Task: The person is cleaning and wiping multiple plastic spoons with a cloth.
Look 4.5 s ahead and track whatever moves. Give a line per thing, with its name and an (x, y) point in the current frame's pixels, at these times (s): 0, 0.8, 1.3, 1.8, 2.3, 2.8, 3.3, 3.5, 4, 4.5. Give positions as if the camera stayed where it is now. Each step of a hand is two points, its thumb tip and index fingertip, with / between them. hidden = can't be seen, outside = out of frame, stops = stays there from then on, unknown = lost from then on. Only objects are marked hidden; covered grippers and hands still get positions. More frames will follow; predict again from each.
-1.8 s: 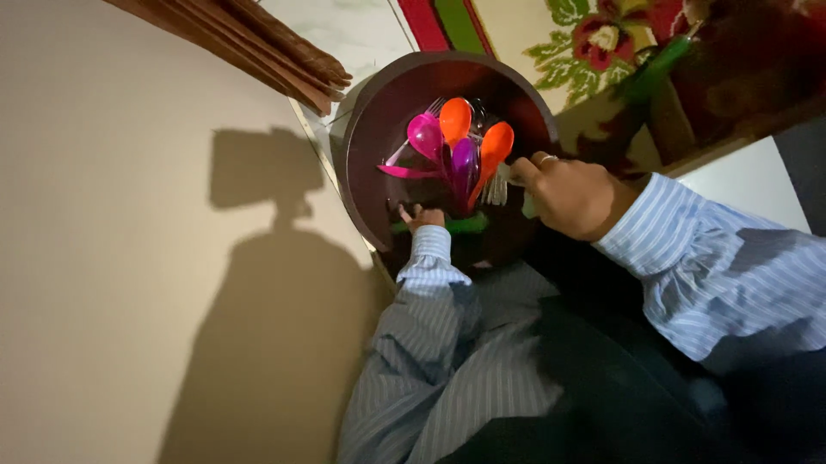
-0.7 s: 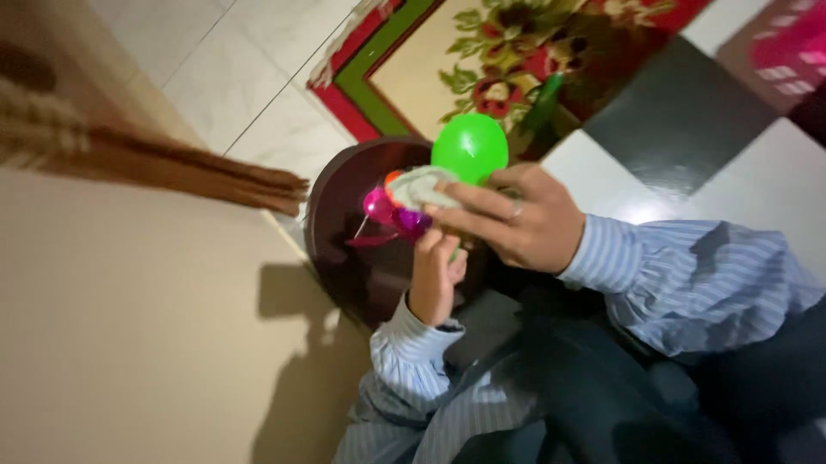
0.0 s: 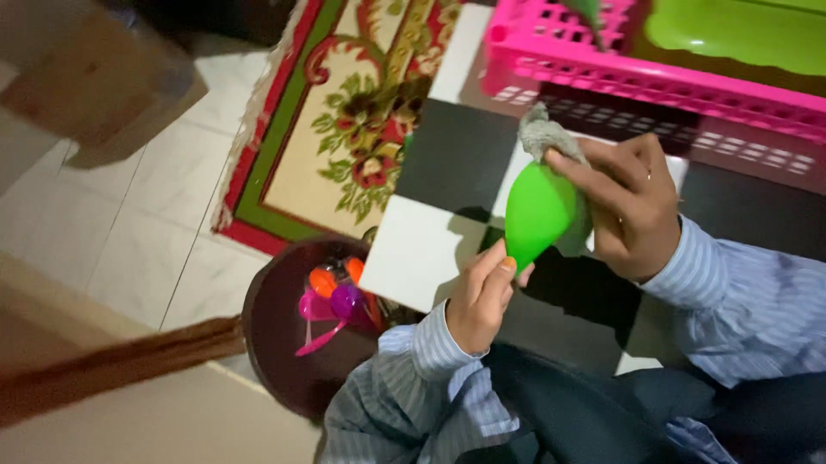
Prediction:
bright green plastic rice spoon: (532, 229) (653, 200) (630, 190) (623, 188) (627, 199) (620, 198) (623, 202) (622, 200) (629, 192) (622, 198)
pale green wiping cloth: (555, 152) (672, 187) (683, 149) (671, 152) (638, 186) (661, 162) (687, 158) (647, 172) (695, 153) (664, 171)
left hand: (507, 255)/(537, 253) (612, 230)/(626, 185) (610, 227)/(623, 183) (606, 225)/(619, 179) (599, 241)/(604, 228) (602, 232)/(614, 212) (605, 234)/(626, 181) (600, 236)/(610, 216) (605, 232)/(629, 166) (604, 233)/(623, 174)
right hand: (592, 198)/(553, 162) (642, 252)/(722, 205) (662, 201)/(655, 173) (631, 214)/(652, 167) (628, 241)/(619, 225) (644, 213)/(639, 195) (646, 215)/(662, 173) (648, 232)/(627, 208) (637, 213)/(658, 167) (628, 232)/(642, 191)

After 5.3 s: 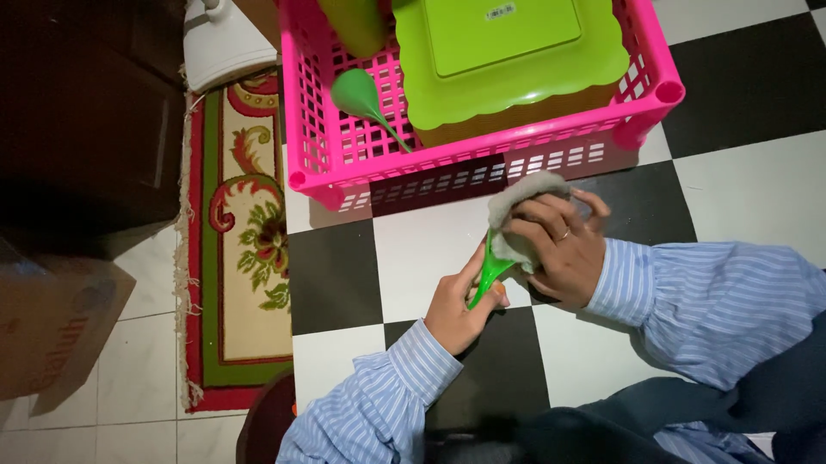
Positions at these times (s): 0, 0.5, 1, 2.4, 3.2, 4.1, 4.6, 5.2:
bright green plastic rice spoon: (499, 253) (502, 253) (499, 251) (503, 251) (504, 251) (507, 248) (500, 246) (484, 243)
pale green wiping cloth: (521, 213) (512, 232) (502, 234) (508, 249) (519, 256) (521, 262) (516, 245) (509, 207)
left hand: (495, 291)/(493, 232) (497, 289)/(501, 253) (495, 292)/(500, 267) (507, 300)/(506, 258) (504, 298)/(500, 233) (505, 299)/(503, 235) (500, 294)/(496, 232) (490, 284)/(482, 233)
right hand: (514, 265)/(507, 225) (526, 264)/(505, 260) (511, 277)/(502, 267) (523, 279)/(512, 269) (521, 285)/(521, 271) (533, 287)/(524, 274) (526, 282)/(509, 259) (518, 271)/(494, 240)

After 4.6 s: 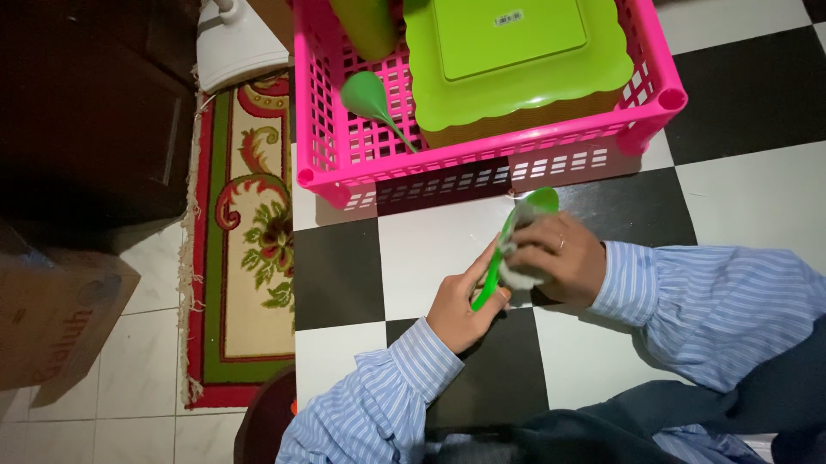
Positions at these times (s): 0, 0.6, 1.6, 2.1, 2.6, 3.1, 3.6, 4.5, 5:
bright green plastic rice spoon: (505, 245) (488, 242) (530, 249) (506, 250) (501, 254) (499, 259) (492, 255) stops
pale green wiping cloth: (521, 245) (515, 206) (554, 267) (543, 261) (517, 235) (506, 243) (498, 241) (533, 228) (519, 226)
left hand: (504, 293)/(501, 232) (494, 283)/(487, 232) (538, 323)/(507, 234) (528, 316)/(491, 244) (525, 315)/(491, 238) (517, 313)/(478, 243) (507, 308)/(473, 240) (509, 307)/(487, 241) (507, 306)/(484, 242)
right hand: (531, 282)/(514, 259) (523, 270)/(499, 239) (521, 290)/(525, 247) (522, 289)/(536, 250) (526, 255)/(506, 223) (533, 269)/(509, 250) (527, 279)/(502, 250) (550, 237)/(534, 200) (536, 265)/(521, 212)

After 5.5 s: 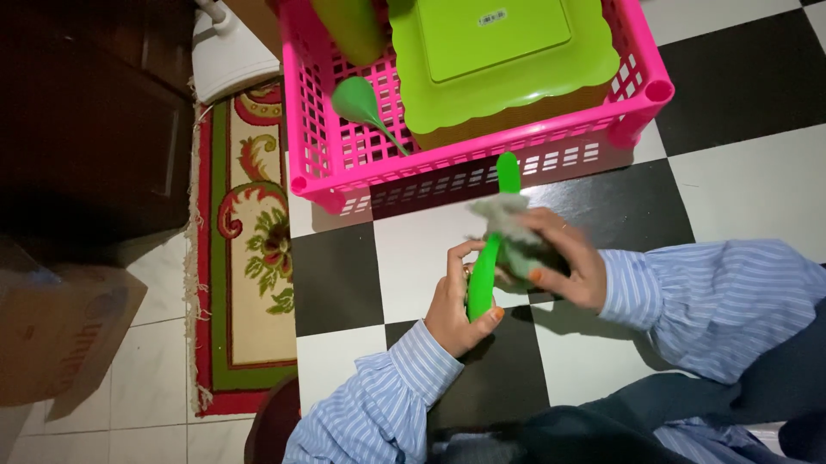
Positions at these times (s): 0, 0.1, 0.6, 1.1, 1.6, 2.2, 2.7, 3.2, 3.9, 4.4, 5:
bright green plastic rice spoon: (489, 254) (492, 252) (488, 253) (488, 253) (485, 258) (538, 286) (545, 261) (520, 239) (511, 230) stops
pale green wiping cloth: (514, 232) (527, 221) (514, 224) (507, 228) (515, 228) (506, 249) (512, 253) (531, 285) (563, 256) (563, 260) (558, 273)
left hand: (504, 308)/(479, 243) (506, 309)/(484, 243) (502, 308)/(481, 244) (506, 309)/(483, 244) (502, 306)/(492, 237) (508, 294)/(507, 263) (510, 290)/(492, 266) (494, 275)/(475, 264) (485, 269)/(476, 268) stops
right hand: (533, 276)/(517, 222) (539, 247)/(529, 192) (531, 266)/(514, 210) (530, 266)/(512, 221) (526, 247)/(508, 217) (516, 294)/(510, 259) (538, 272)/(524, 262) (572, 208)/(528, 213) (573, 191)/(537, 204) (568, 199)/(535, 211) (565, 203)/(538, 221)

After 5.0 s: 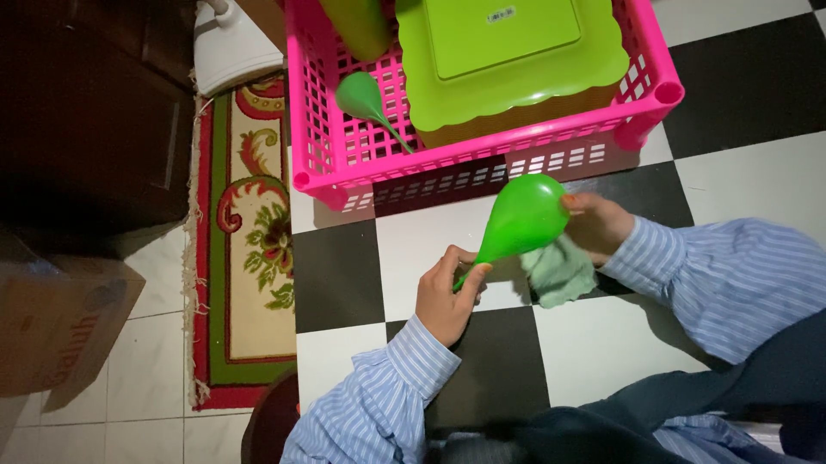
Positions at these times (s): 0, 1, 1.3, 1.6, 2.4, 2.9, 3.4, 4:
bright green plastic rice spoon: (511, 229) (505, 222) (502, 221) (501, 226) (492, 244) (487, 238) stops
pale green wiping cloth: (559, 269) (559, 243) (555, 237) (540, 227) (528, 210) (533, 196) (528, 197) (536, 187)
left hand: (486, 265)/(475, 269) (483, 259)/(480, 253) (478, 264)/(478, 245) (493, 274)/(495, 251) (474, 259)/(496, 256) (468, 254)/(491, 253) (469, 251)/(489, 244) (471, 256)/(488, 244)
right hand: (567, 199)/(539, 217) (556, 189)/(526, 193) (551, 188)/(539, 176) (526, 245)/(524, 199) (529, 254)/(521, 195) (534, 241)/(528, 188) (534, 240)/(526, 192) (526, 220)/(526, 170)

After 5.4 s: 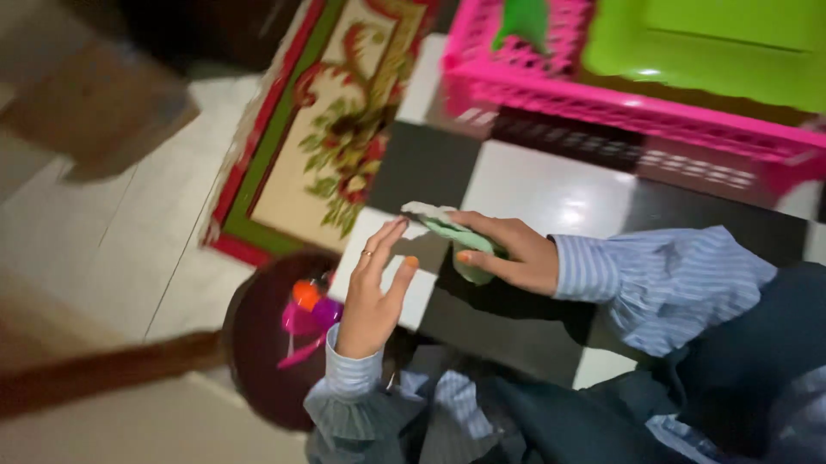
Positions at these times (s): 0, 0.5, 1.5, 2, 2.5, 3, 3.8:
pale green wiping cloth: (460, 240) (271, 342) (306, 337) (242, 320) (214, 299) (309, 283) (523, 240)
purple plastic spoon: (329, 313) (329, 313) (349, 306) (267, 305) (289, 315) (336, 245) (556, 209)
left hand: (416, 264)/(408, 226) (239, 373)/(238, 356) (363, 328)/(364, 337) (281, 329)/(288, 317) (298, 338)/(304, 325) (346, 307)/(348, 282) (505, 239)/(532, 254)
right hand: (467, 257)/(448, 218) (287, 340)/(261, 341) (320, 338)/(308, 337) (273, 332)/(237, 320) (230, 296)/(194, 287) (364, 314)/(314, 306) (583, 302)/(577, 229)

